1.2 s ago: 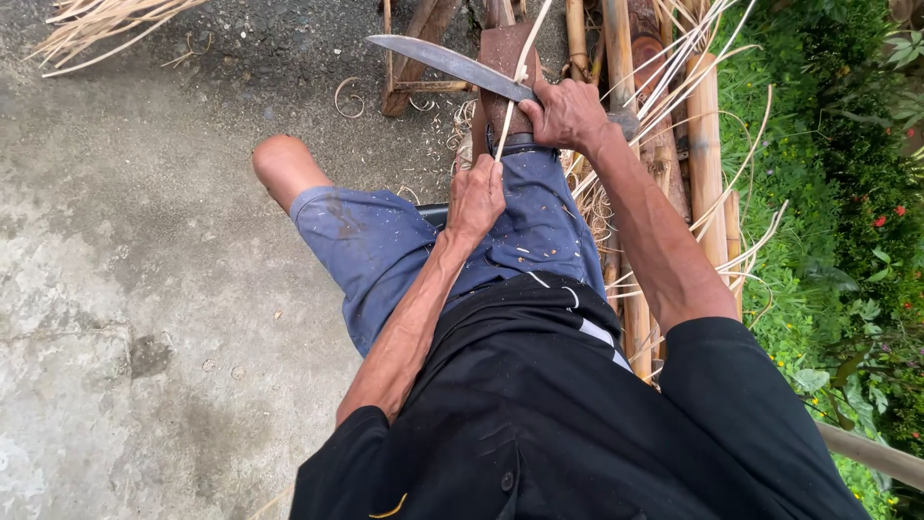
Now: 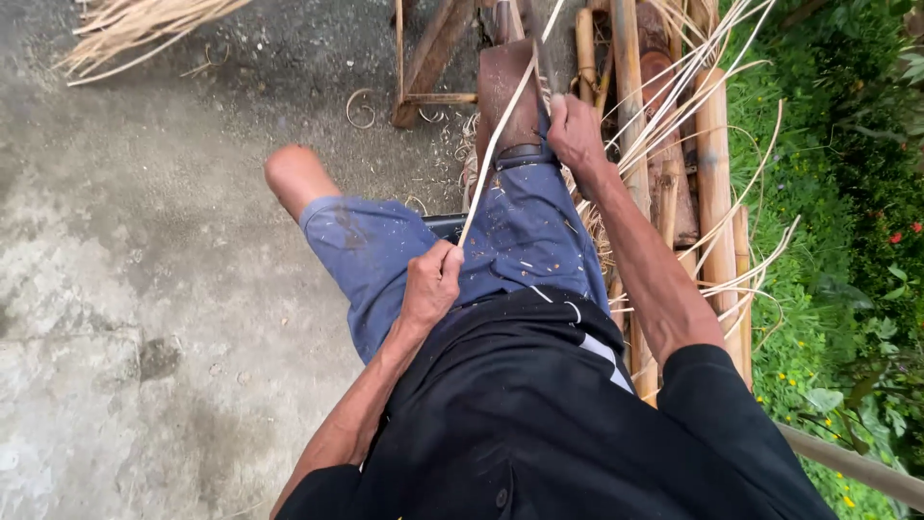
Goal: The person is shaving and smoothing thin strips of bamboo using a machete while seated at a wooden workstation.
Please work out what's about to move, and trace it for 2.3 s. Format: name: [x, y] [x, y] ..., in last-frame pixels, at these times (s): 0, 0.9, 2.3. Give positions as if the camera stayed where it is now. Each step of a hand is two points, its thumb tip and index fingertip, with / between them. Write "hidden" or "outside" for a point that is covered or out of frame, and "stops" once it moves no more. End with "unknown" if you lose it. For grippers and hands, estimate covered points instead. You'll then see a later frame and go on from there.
steel machete: [543, 104] [493, 71] [471, 80]
thin pale bamboo strip: [495, 134] [493, 145] [496, 155]
left hand: [459, 244]/[457, 254] [490, 152]/[498, 164] [485, 191]/[487, 201]
right hand: [559, 94]/[560, 115] [530, 103]/[549, 114] [523, 112]/[538, 119]

